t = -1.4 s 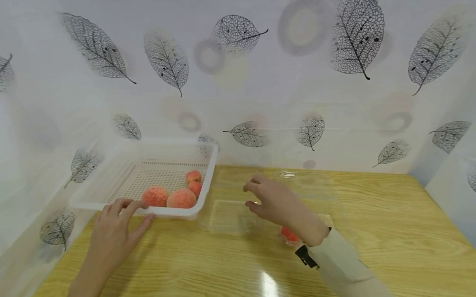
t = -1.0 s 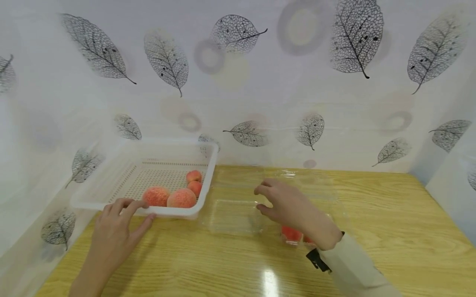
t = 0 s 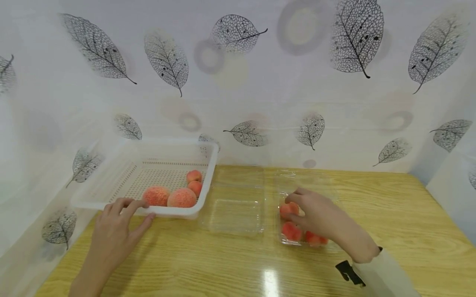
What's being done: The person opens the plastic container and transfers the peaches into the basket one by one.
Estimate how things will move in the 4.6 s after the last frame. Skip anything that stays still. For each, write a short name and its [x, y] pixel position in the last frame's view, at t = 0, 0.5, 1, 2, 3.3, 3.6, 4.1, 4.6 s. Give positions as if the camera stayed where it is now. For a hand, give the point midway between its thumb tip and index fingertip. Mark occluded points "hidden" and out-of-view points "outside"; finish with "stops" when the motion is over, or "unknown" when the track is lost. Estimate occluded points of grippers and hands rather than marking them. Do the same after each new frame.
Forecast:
small red peach: [315, 239] [315, 239] [315, 239] [315, 222] [286, 192] [272, 184] [254, 176] [236, 171]
right hand: [286, 213] [299, 222] [307, 227] [311, 226] [283, 196] [270, 188] [249, 179] [232, 175]

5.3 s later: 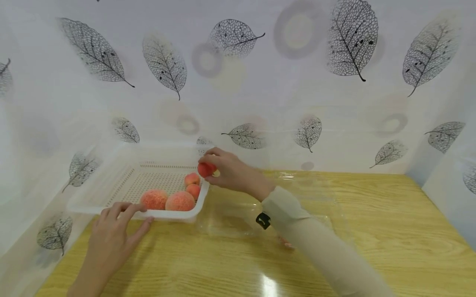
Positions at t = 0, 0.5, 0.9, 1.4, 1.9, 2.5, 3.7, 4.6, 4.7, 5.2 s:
small red peach: [207, 168] [194, 168] [193, 170] [194, 175] [195, 176] [195, 176] [198, 173] stops
right hand: [202, 172] [189, 171] [189, 174] [194, 177] [196, 178] [192, 180] [230, 185] [265, 199] [270, 201] [286, 216]

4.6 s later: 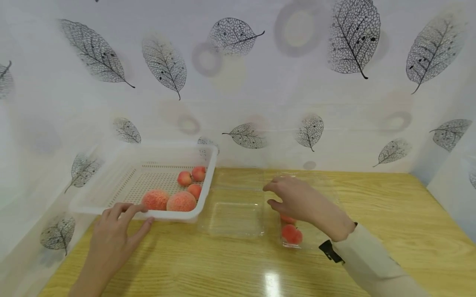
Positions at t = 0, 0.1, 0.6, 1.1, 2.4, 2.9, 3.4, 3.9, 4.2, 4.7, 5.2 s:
small orange-red peach: [288, 218] [288, 218] [288, 218] [294, 218] [285, 206] [276, 197] [256, 187] [235, 178] [224, 174] [208, 170] [196, 170]
right hand: [266, 199] [271, 202] [287, 217] [295, 223] [285, 210] [276, 202] [253, 192] [232, 182] [220, 178] [204, 175] [192, 173]

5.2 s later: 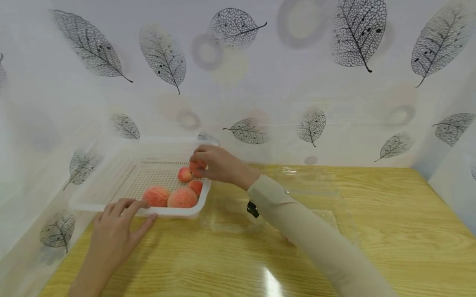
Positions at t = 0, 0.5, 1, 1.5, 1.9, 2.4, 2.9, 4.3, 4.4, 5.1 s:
small orange-red peach: [197, 167] [187, 170] [182, 178] [179, 187] stops
right hand: [193, 170] [181, 173] [179, 178] [181, 180] [182, 177] [186, 180] [193, 184] [258, 205] [261, 207] [291, 231]

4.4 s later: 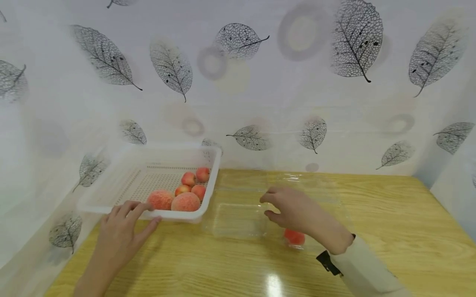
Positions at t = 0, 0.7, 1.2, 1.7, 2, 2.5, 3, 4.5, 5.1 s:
small red peach: [295, 237] [295, 237] [295, 231] [294, 230] [300, 219] [287, 219] [287, 214] [263, 185] [248, 177]
right hand: [263, 211] [292, 235] [295, 236] [294, 233] [297, 225] [290, 225] [282, 218] [256, 189] [241, 181]

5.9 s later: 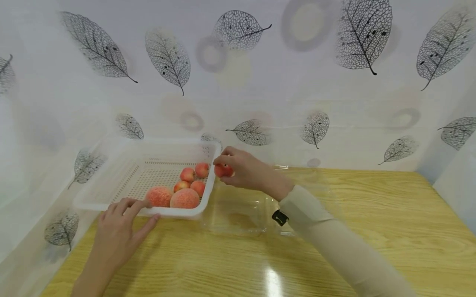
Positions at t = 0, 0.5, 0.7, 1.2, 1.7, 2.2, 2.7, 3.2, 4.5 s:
small red peach: [224, 169] [210, 162] [204, 163] [194, 164] [196, 169] [199, 170] [199, 172] stops
right hand: [218, 173] [204, 166] [198, 166] [190, 170] [190, 172] [191, 171] [191, 173] [200, 180] [253, 191]

